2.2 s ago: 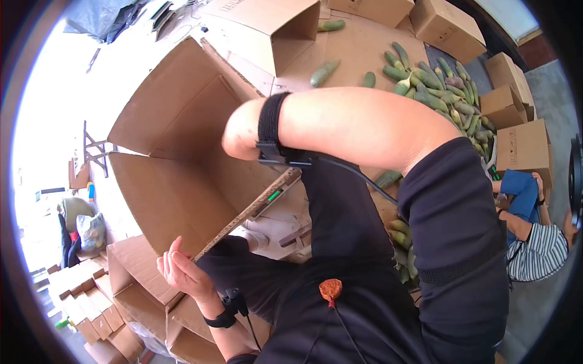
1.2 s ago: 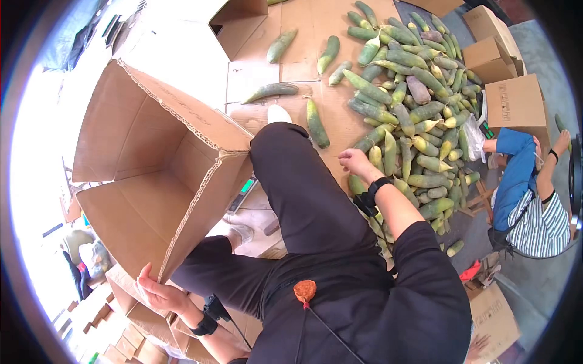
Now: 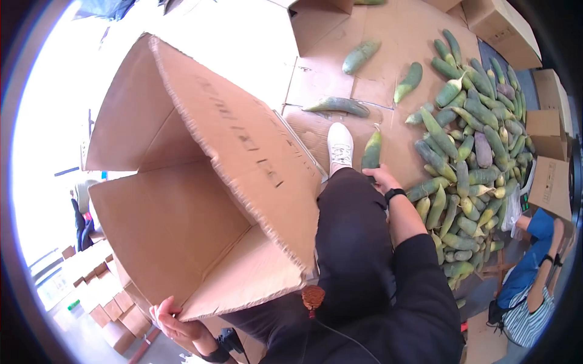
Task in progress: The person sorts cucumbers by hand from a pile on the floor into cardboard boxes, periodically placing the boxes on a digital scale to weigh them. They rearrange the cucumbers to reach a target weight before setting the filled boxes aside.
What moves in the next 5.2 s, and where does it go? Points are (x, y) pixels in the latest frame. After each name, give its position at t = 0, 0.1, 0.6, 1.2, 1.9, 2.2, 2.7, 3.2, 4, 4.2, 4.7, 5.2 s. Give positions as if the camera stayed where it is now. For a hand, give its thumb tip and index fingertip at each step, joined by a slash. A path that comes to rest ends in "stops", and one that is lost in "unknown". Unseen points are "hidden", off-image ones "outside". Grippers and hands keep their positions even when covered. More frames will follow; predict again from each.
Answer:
green cucumber with yellow tip: (372, 152) (372, 155) (395, 103) (224, 245) (260, 214) stops
green cucumber with stem: hidden hidden hidden hidden hidden hidden (440, 198) (440, 201) (439, 261) (142, 245) (241, 178) (259, 167)
yellow-green cucumber: hidden hidden hidden hidden hidden hidden hidden hidden (419, 234) (419, 234) (419, 234) (416, 220)
right hand: (365, 172)/(372, 168) (368, 171)/(370, 169) (406, 220)/(410, 149) (221, 280)/(219, 261) (398, 145)/(386, 124) (416, 171)/(415, 167) (421, 195)/(427, 190) (418, 209)/(417, 208) unknown

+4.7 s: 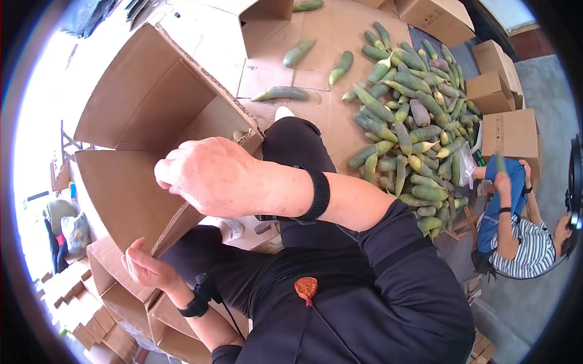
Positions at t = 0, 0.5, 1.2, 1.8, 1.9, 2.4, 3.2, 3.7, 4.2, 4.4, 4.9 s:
green cucumber with stem: (212, 90) (218, 118) stops
yellow-green cucumber: (371, 168) (366, 168) (362, 168) (337, 65) (317, 19) hidden hidden hidden hidden hidden hidden
right hand: (182, 183)/(180, 179) (341, 89)/(341, 85) (363, 150)/(361, 151) (369, 62)/(357, 59) (382, 18)/(357, 2) (149, 215)/(148, 206) (202, 188)/(200, 181) (357, 113)/(355, 111) (384, 148)/(388, 137) (386, 146)/(389, 129) (360, 158)/(370, 152)

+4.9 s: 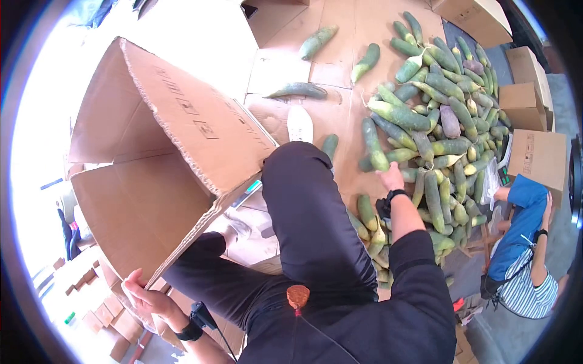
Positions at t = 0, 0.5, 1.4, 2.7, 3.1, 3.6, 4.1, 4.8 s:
long green cucumber: (373, 144) (354, 173) (130, 228) hidden hidden hidden (226, 177) hidden
dark green cucumber: (329, 148) (329, 148) (329, 148) (329, 148) (329, 148) (335, 150) (353, 150) (108, 310)
right hand: (379, 172)/(391, 166) (375, 166)/(370, 175) (159, 248)/(163, 229) (344, 168)/(343, 163) (326, 175)/(320, 162) (323, 168)/(322, 159) (357, 144)/(360, 135) (111, 285)/(104, 245)

